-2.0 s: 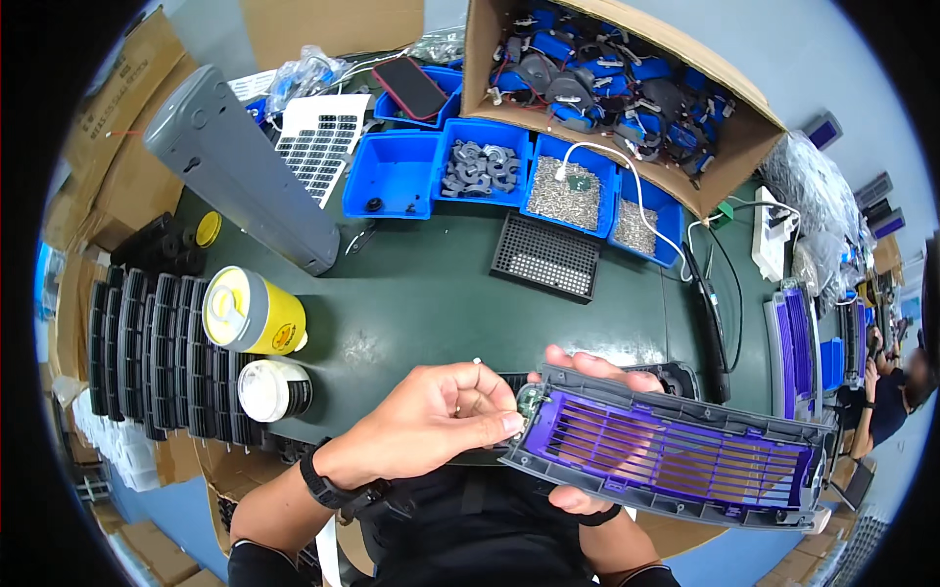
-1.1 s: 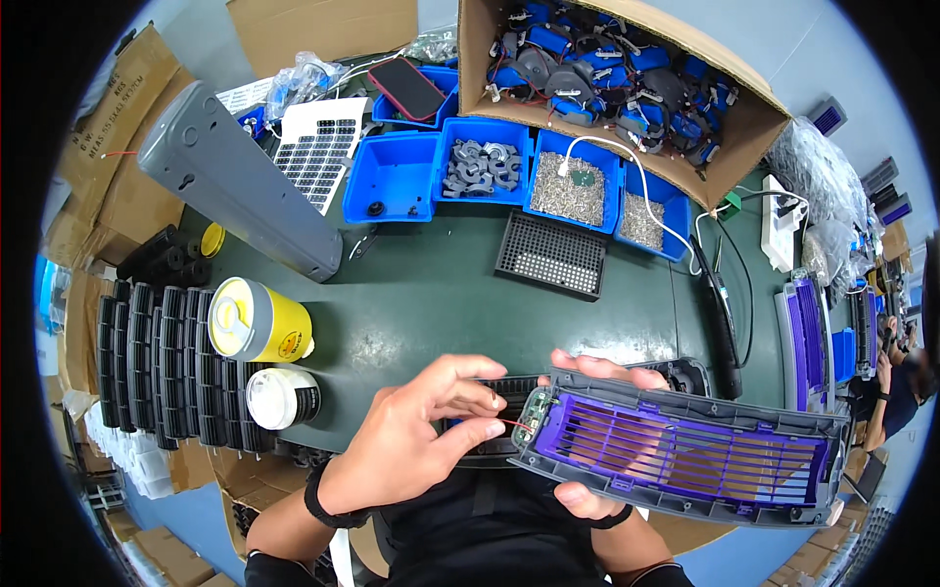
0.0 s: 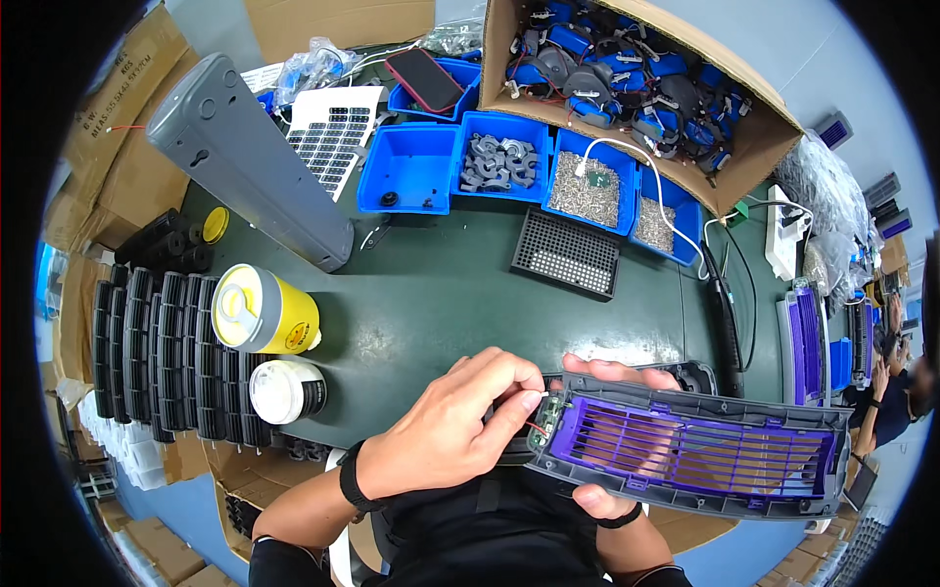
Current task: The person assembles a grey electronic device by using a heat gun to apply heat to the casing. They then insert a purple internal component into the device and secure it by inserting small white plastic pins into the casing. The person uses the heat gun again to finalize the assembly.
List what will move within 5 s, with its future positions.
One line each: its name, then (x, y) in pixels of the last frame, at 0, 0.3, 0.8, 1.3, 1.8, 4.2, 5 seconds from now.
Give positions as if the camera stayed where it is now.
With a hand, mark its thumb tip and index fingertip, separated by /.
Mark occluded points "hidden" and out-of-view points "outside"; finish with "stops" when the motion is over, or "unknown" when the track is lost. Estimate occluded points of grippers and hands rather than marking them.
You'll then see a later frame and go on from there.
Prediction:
grey cover with purple grille: (695, 448) (694, 454) (692, 462) (692, 462) (690, 460) (714, 410) (692, 466)
left hand: (532, 403)/(533, 391) (532, 403)/(533, 399) (510, 411)/(527, 409) (503, 411)/(525, 408) (501, 411)/(523, 408) (525, 380)/(520, 391) (515, 387)/(514, 384)
right hand: (570, 497)/(658, 365) (558, 506)/(643, 378) (538, 511)/(614, 383) (540, 514)/(612, 383) (538, 511)/(605, 382) (577, 502)/(613, 351) (530, 477)/(627, 357)

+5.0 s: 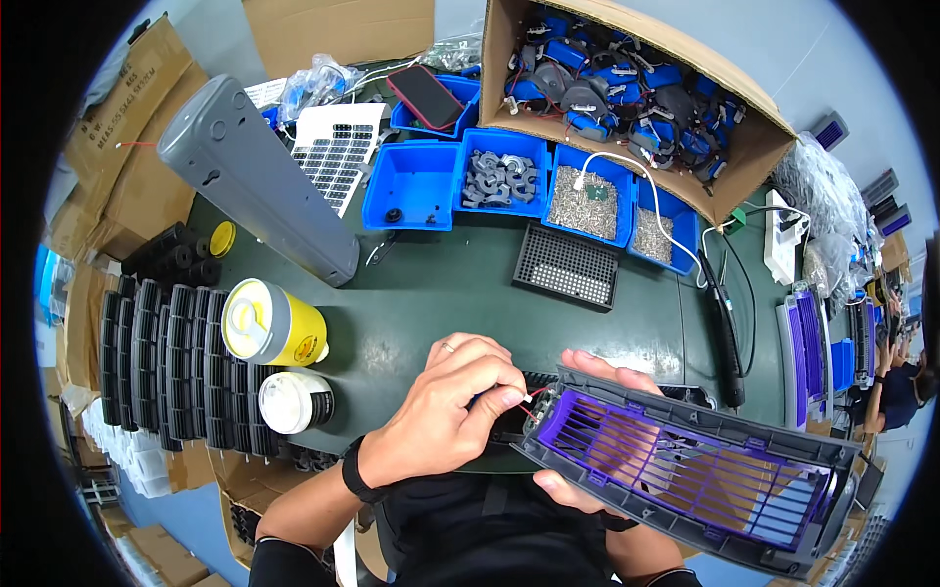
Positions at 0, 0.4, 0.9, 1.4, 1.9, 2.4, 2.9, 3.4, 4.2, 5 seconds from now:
grey cover with purple grille: (690, 470) (686, 478) (671, 482) (664, 494) (576, 548) (581, 416) (573, 374) (559, 362) stops
grey fan housing with black rotor: (587, 393) (587, 393) (587, 393) (587, 393) (564, 432) (556, 325) stops
white charging cable: (654, 188) (654, 188) (654, 188) (654, 188) (654, 188) (654, 188) (654, 188) (654, 188) (734, 283) (690, 312)
left hand: (518, 397)/(517, 394) (520, 413)/(523, 410) (507, 418)/(522, 418) (558, 481)/(572, 444) outside/(621, 585) (530, 438)/(558, 409) (570, 394)/(575, 358) (594, 382)/(566, 348) (595, 383)/(568, 352) (603, 383)/(576, 349)
right hand: (533, 483)/(625, 366) (530, 491)/(624, 372) (523, 497)/(607, 389) (546, 493)/(616, 406) (626, 467)/(621, 402) (624, 362)/(656, 308) (727, 455)/(730, 455) (653, 293)/(652, 260) (693, 335)/(723, 328) (670, 370)/(680, 365)

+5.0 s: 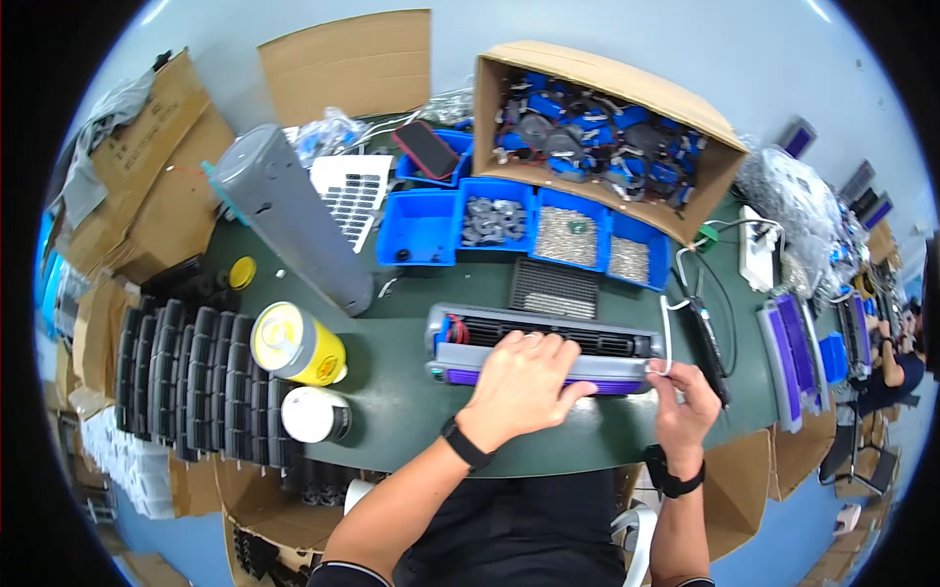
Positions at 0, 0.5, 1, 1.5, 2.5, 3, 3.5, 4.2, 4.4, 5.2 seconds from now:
grey cover with purple grille: (546, 373) (543, 371) (543, 371) (532, 398) (538, 403) (539, 403) (536, 404) (544, 403) (546, 399) (578, 408)
white charging cable: (665, 320) (670, 315) (690, 297) (612, 237) stops
left hand: (593, 388)/(566, 361) (594, 385)/(565, 362) (589, 388)/(563, 361) (570, 415)/(542, 388) (579, 422)/(559, 385) (580, 423)/(561, 385) (580, 423)/(561, 385) (586, 418)/(567, 383) (587, 417)/(567, 382) (596, 411)/(568, 382)
right hand: (654, 374)/(662, 368) (657, 374)/(658, 361) (690, 353)/(688, 349) (654, 345)/(657, 340) (627, 399)/(628, 394) (629, 400)/(623, 393) (630, 400)/(623, 396) (641, 397)/(634, 394) (644, 394)/(636, 393) (569, 444)/(594, 385)

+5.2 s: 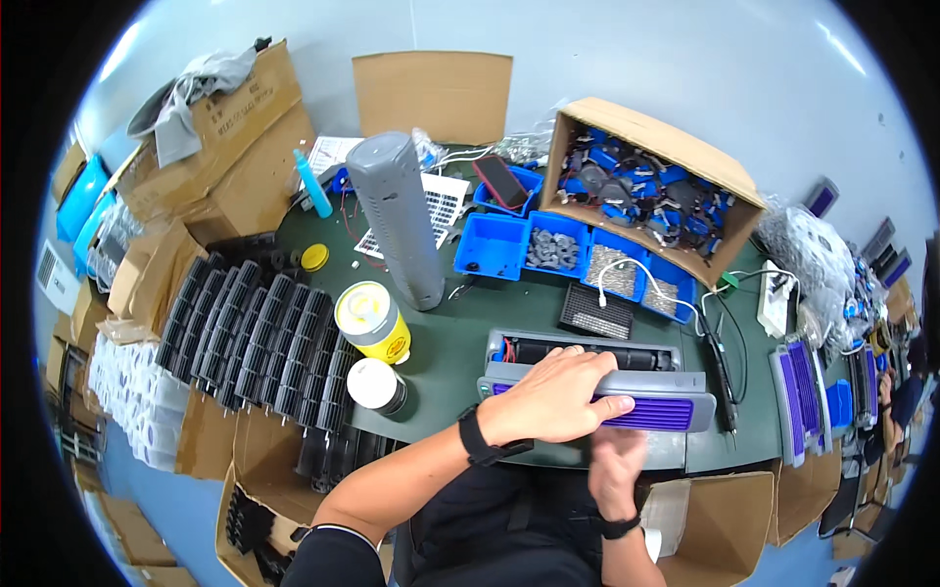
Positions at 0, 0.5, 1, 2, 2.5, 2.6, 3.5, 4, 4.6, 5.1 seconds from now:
grey cover with purple grille: (609, 404) (718, 445) (857, 421) (831, 311) (798, 256) (743, 267) (659, 369) (650, 359) (643, 362) (612, 373)
grey fan housing with black rotor: (595, 352) (645, 421) (743, 420) (680, 379) (653, 388) (635, 429) (608, 448) (587, 404) (565, 389) (552, 365)
left hand: (624, 406)/(603, 383) (612, 459)/(651, 400) (740, 470)/(767, 396) (564, 381)/(559, 389) (668, 395)/(682, 240) (655, 390)/(667, 236) (569, 489)/(549, 294) (555, 440)/(557, 325) (548, 423)/(531, 298) (587, 428)/(566, 304)
right hand: (597, 439)/(622, 396) (730, 450)/(708, 436) (870, 412)/(864, 398) (853, 310)/(829, 290) (789, 268)/(768, 255) (718, 276)/(697, 260) (650, 391)/(629, 295) (628, 428)/(648, 312) (625, 433)/(616, 317) (581, 455)/(610, 324)

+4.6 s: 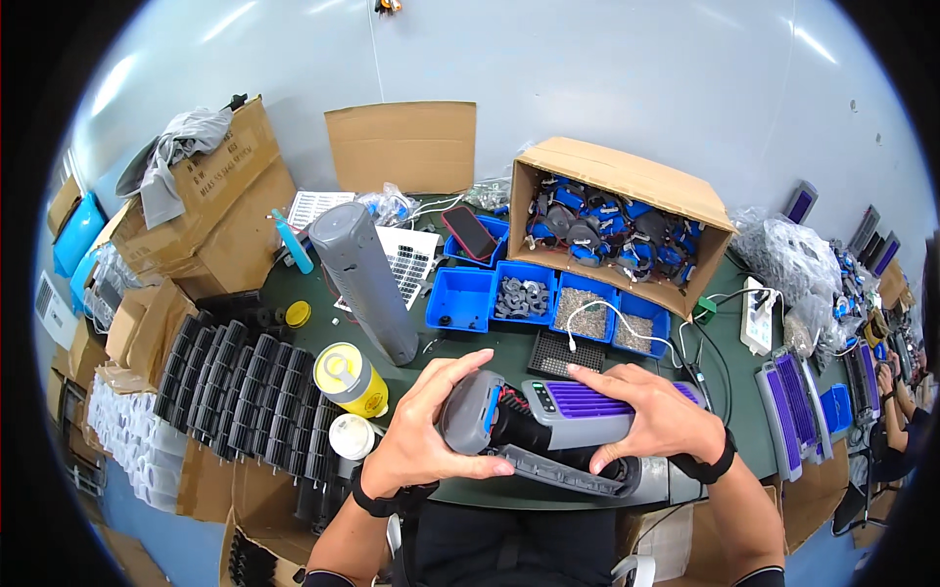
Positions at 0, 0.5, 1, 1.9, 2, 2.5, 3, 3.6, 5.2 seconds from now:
grey cover with purple grille: (605, 408) (572, 423) (565, 424) (565, 417) (565, 420) (573, 403) (571, 402) (595, 401) (613, 425)
grey fan housing with black rotor: (526, 440) (505, 424) (501, 424) (495, 412) (493, 414) (515, 405) (534, 409) (528, 417) (566, 409)
left hand: (509, 474)/(485, 357) (544, 478)/(517, 362) (547, 454)/(530, 374) (531, 499)/(503, 334) (533, 500)/(507, 337) (517, 506)/(503, 300) (490, 453)/(483, 281) (489, 514)/(453, 293) (577, 500)/(544, 305)
right hand: (592, 477)/(575, 367) (548, 501)/(566, 376) (538, 501)/(561, 375) (545, 501)/(564, 370) (543, 502)/(565, 371) (564, 486)/(569, 353) (552, 485)/(569, 347) (586, 488)/(596, 346) (571, 498)/(628, 384)

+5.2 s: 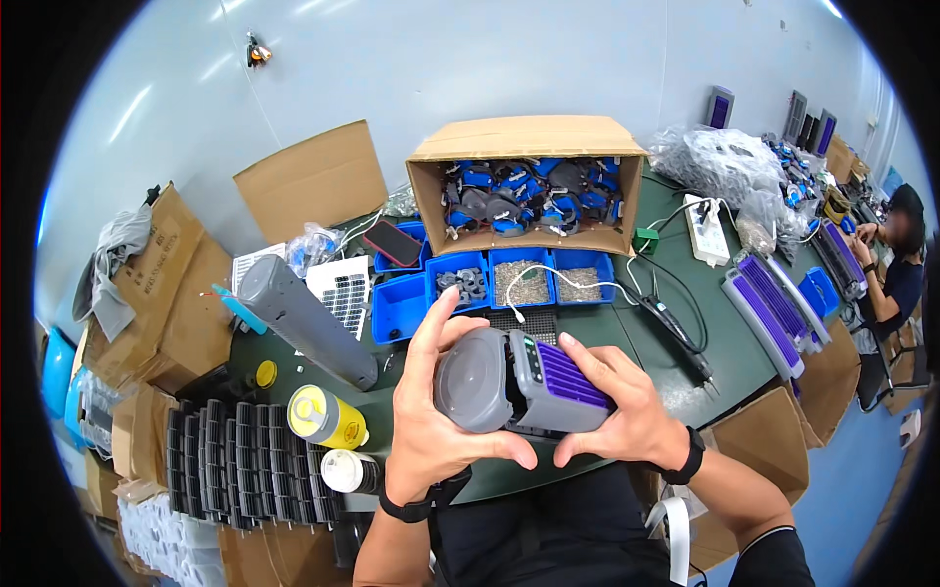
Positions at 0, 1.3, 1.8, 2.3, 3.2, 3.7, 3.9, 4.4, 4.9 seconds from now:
grey cover with purple grille: (566, 384) (519, 404) (531, 439) (547, 446) (533, 375) hidden hidden hidden hidden
grey fan housing with black rotor: (488, 384) (485, 433) (522, 465) (542, 483) (534, 401) stops
left hand: (544, 471)/(446, 291) (464, 410)/(447, 377) (433, 422)/(433, 365) (394, 456)/(402, 415) (450, 380)/(454, 393) (466, 351)/(449, 367) (527, 317)/(515, 318) (523, 296)/(526, 295) (535, 290)/(541, 295)
right hand: (551, 468)/(564, 339) (568, 466)/(557, 372) (637, 489)/(582, 436) (627, 536)/(638, 448) (617, 339)/(627, 356) (662, 362)/(650, 359) (657, 384)/(645, 383) (644, 393)/(644, 389) (642, 391)/(643, 386)

